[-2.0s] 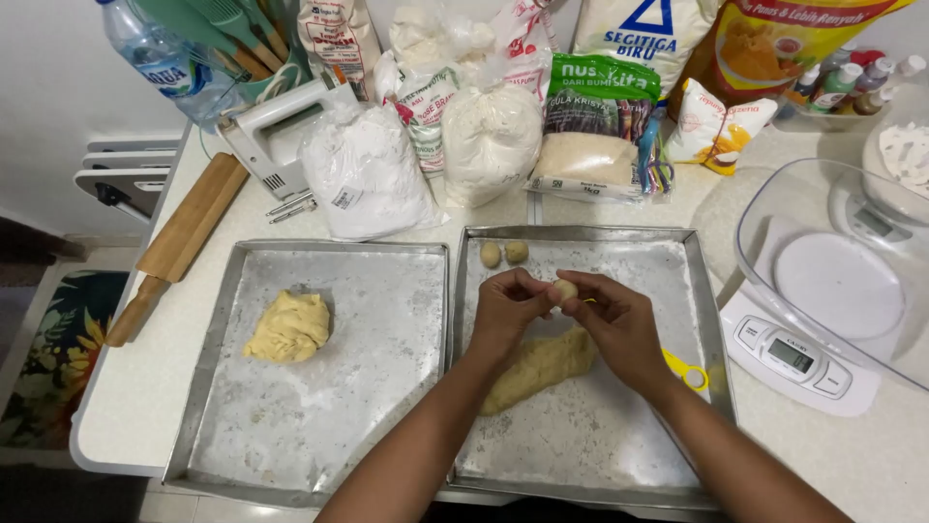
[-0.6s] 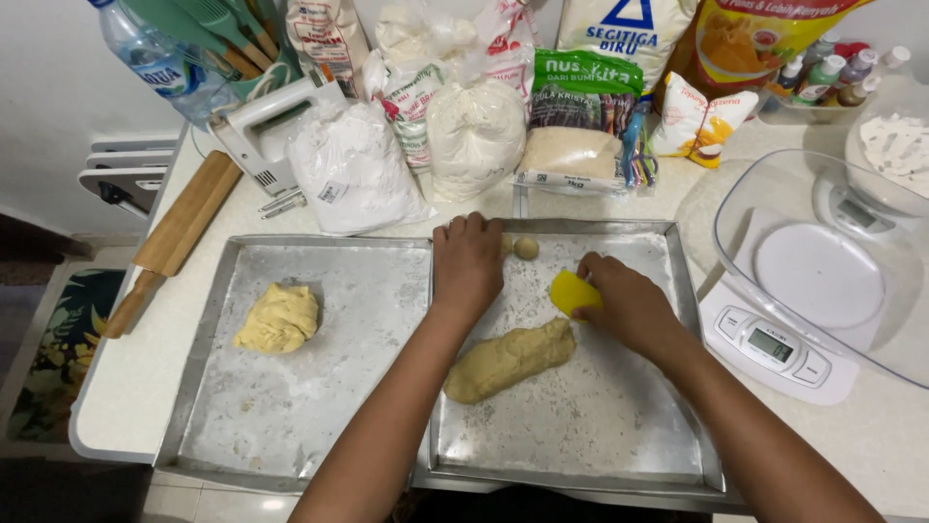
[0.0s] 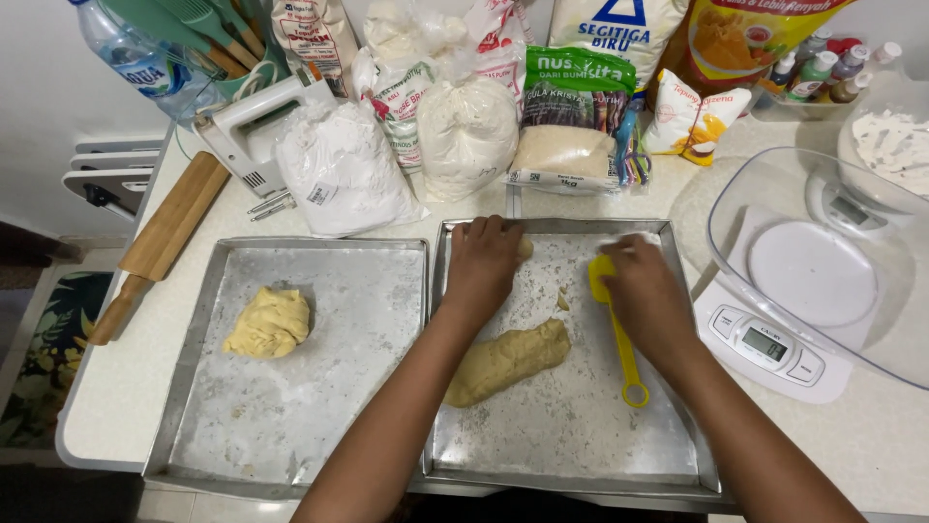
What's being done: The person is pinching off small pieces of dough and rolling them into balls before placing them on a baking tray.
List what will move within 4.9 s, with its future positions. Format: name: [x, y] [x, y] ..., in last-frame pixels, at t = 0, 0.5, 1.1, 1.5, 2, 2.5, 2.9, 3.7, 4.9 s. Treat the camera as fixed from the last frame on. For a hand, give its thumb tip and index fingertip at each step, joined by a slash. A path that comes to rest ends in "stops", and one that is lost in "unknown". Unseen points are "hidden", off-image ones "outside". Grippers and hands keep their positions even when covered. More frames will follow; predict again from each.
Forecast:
long log of dough: [509, 360] [543, 343] [535, 351] [531, 352] [537, 365] [561, 339] [528, 387] [531, 330] [503, 350]
yellow plastic spatula: [618, 331] [609, 318] [609, 318] [609, 318] [609, 318] [609, 318] [609, 318] [609, 318] [606, 309]
left hand: [513, 258]/[518, 233] [552, 361]/[542, 326] [543, 393]/[515, 330] [536, 383]/[521, 335] [572, 392]/[571, 368] [559, 375]/[545, 349] [543, 330]/[581, 377] [542, 352]/[511, 327] [556, 336]/[556, 325]
right hand: [606, 281]/[602, 254] [561, 308]/[554, 299] [552, 372]/[530, 326] [553, 345]/[539, 337] [533, 380]/[524, 347] [587, 202]/[585, 259] [603, 275]/[597, 282] [549, 294]/[544, 278] [612, 309]/[613, 282]

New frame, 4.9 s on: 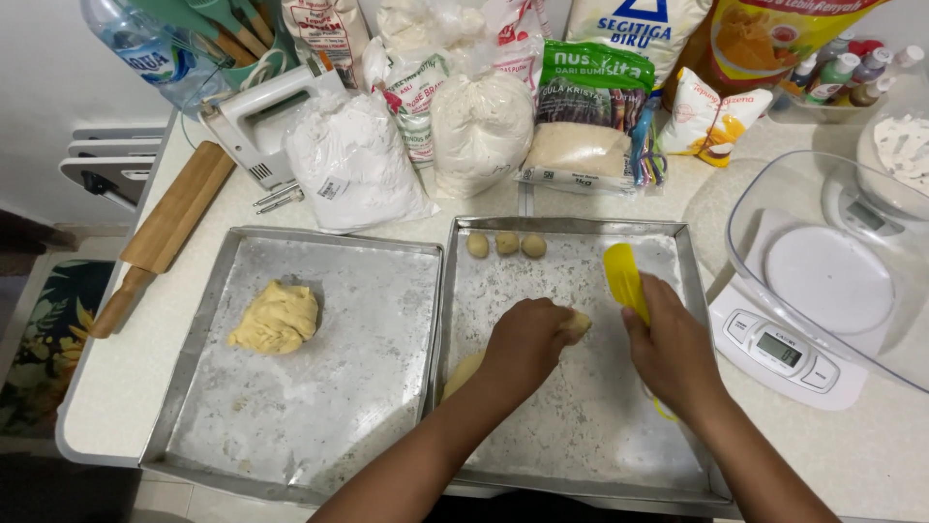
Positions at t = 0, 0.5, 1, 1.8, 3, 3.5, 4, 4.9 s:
long log of dough: [515, 349] [505, 348] [505, 332] [506, 339] [562, 336] [550, 348] stops
yellow plastic spatula: [637, 312] [585, 326] [567, 300] [591, 312] [644, 292] stops
small piece of dough: hidden hidden hidden [574, 330] [579, 292] [578, 282] [558, 290] [567, 288]
left hand: [570, 335]/[569, 324] [579, 336]/[557, 347] [572, 334]/[552, 347] [568, 333]/[556, 324] [565, 338]/[556, 312] [582, 299]/[556, 271] [553, 285]/[544, 291] [559, 286]/[556, 275]
right hand: [629, 310]/[629, 282] [602, 349]/[594, 323] [587, 328]/[572, 315] [600, 323]/[597, 317] [589, 292]/[596, 262] [571, 285]/[570, 270] [550, 307]/[548, 265] [561, 292]/[561, 279]

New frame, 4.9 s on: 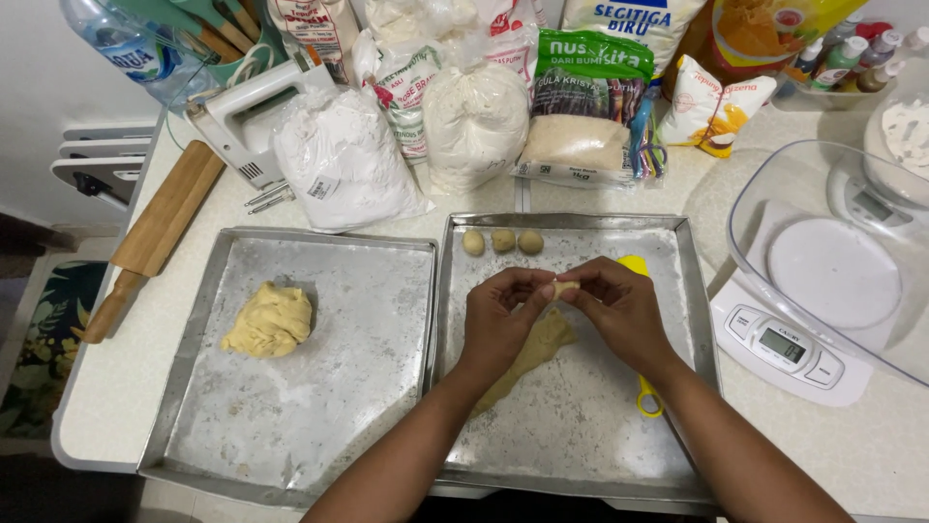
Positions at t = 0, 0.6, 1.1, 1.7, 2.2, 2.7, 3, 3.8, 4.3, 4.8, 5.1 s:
small piece of dough: [565, 289] [550, 282] [557, 291] [565, 303] [834, 231] [852, 250] [866, 265] [866, 265] [866, 265] [849, 233] [589, 317]
left hand: [557, 287]/[553, 275] [561, 295]/[540, 260] [555, 281]/[553, 268] [561, 290]/[553, 299] [567, 320]/[574, 307] [562, 310]/[573, 307] [561, 312]/[569, 308] [559, 313]/[570, 308] [567, 314]/[574, 308] [568, 317]/[570, 303] [563, 309]/[565, 296]
right hand: [560, 292]/[560, 279] [547, 301]/[542, 263] [562, 287]/[552, 263] [567, 287]/[560, 281] [856, 220]/[854, 216] [816, 238]/[798, 228] [608, 310]/[591, 295] [604, 311]/[589, 295] [781, 243]/[766, 230] [841, 245]/[838, 209] [594, 326]/[578, 285]

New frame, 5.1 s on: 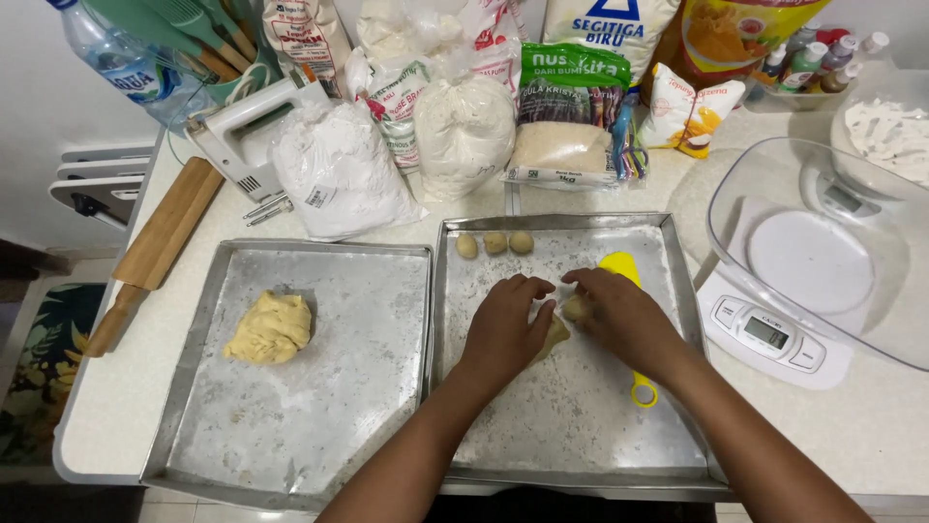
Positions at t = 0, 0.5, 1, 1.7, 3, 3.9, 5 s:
yellow plastic spatula: [630, 323] [621, 322] [613, 309] [584, 290] [638, 384] stops
small piece of dough: [575, 308] [581, 308] [586, 310] [582, 311] [723, 228] [814, 246] [814, 246]
left hand: [550, 302]/[551, 290] [573, 321]/[571, 304] [580, 323]/[575, 316] [579, 323]/[579, 316] [558, 308]/[553, 291] [556, 342]/[544, 317] [557, 338]/[543, 318]
right hand: [581, 318]/[564, 280] [608, 305]/[632, 282] [608, 306]/[610, 285] [593, 299]/[586, 289] [712, 252]/[737, 196] [594, 299]/[584, 288] [593, 298]/[582, 288]

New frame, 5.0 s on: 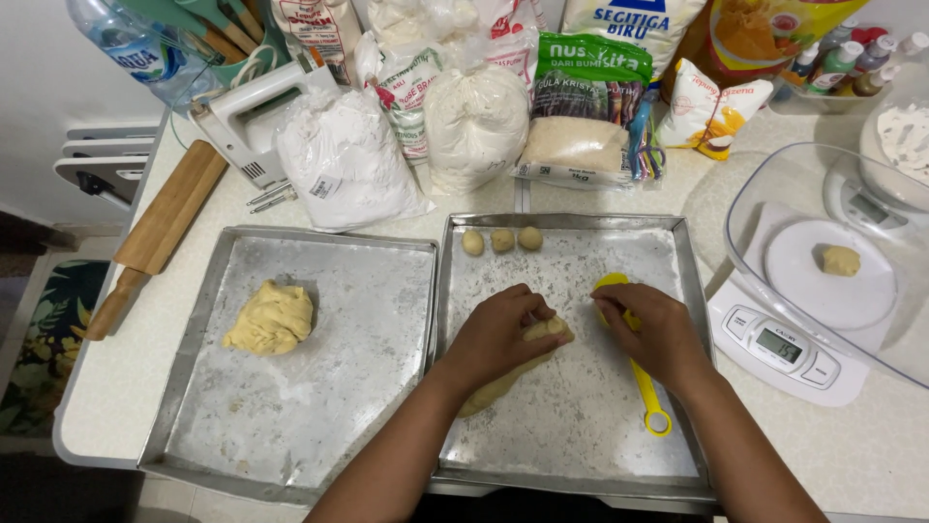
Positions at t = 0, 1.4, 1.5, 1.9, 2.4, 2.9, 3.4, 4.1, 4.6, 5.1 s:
small piece of dough: [839, 260] [571, 278] [563, 274] [569, 288] [562, 278] [567, 284] [560, 277] [559, 272] [562, 280] [553, 275]
left hand: [564, 343]/[550, 321] [574, 279]/[558, 259] [562, 272]/[554, 258] [564, 290]/[557, 284] [563, 297]/[559, 254] [553, 291]/[546, 290] [561, 283]/[555, 275] [558, 283]/[553, 250] [556, 288]/[550, 286] [554, 276]/[541, 283]
right hand: [603, 303]/[592, 291] [553, 283]/[551, 265] [548, 300]/[558, 251] [581, 279]/[578, 276] [554, 295]/[560, 260] [569, 291]/[594, 270] [575, 276]/[575, 270] [556, 296]/[575, 242] [568, 294]/[588, 262] [566, 281]/[559, 263]

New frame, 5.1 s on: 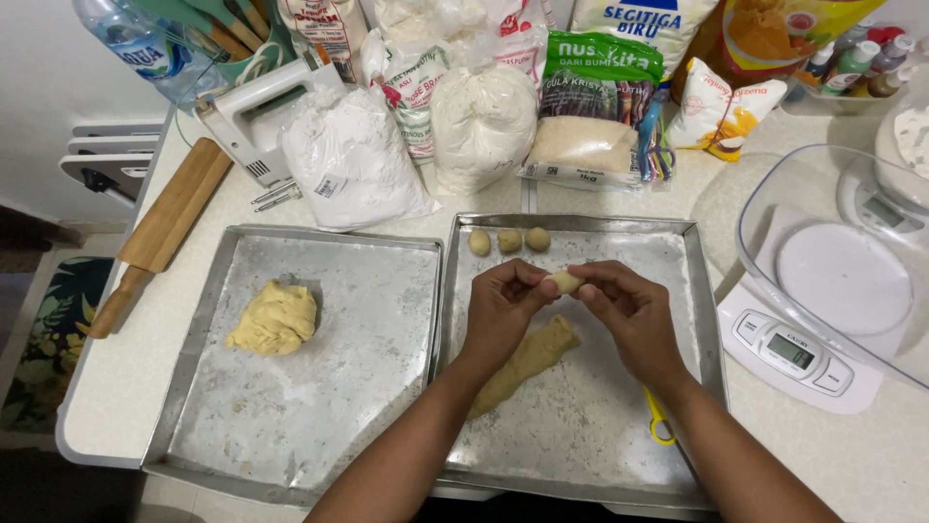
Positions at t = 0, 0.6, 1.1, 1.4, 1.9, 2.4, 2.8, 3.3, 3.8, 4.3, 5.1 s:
small piece of dough: [563, 282] [565, 283] [577, 286] [562, 279] [565, 278] [555, 277] [555, 280] [559, 274] [570, 275] [558, 291] [568, 243]
left hand: [563, 281]/[549, 289] [564, 284]/[561, 256] [573, 293]/[574, 269] [563, 286]/[557, 273] [565, 275]/[566, 263] [565, 278]/[547, 280] [559, 278]/[544, 283] [564, 284]/[557, 267] [570, 288]/[563, 268] [557, 290]/[545, 267] [484, 261]/[489, 250]
right hand: [575, 287]/[568, 268] [566, 301]/[572, 262] [578, 289]/[575, 270] [574, 296]/[583, 259] [568, 283]/[576, 260] [571, 282]/[566, 255] [556, 294]/[558, 272] [563, 278]/[558, 259] [578, 269]/[566, 258] [556, 297]/[553, 273] [575, 254]/[566, 232]

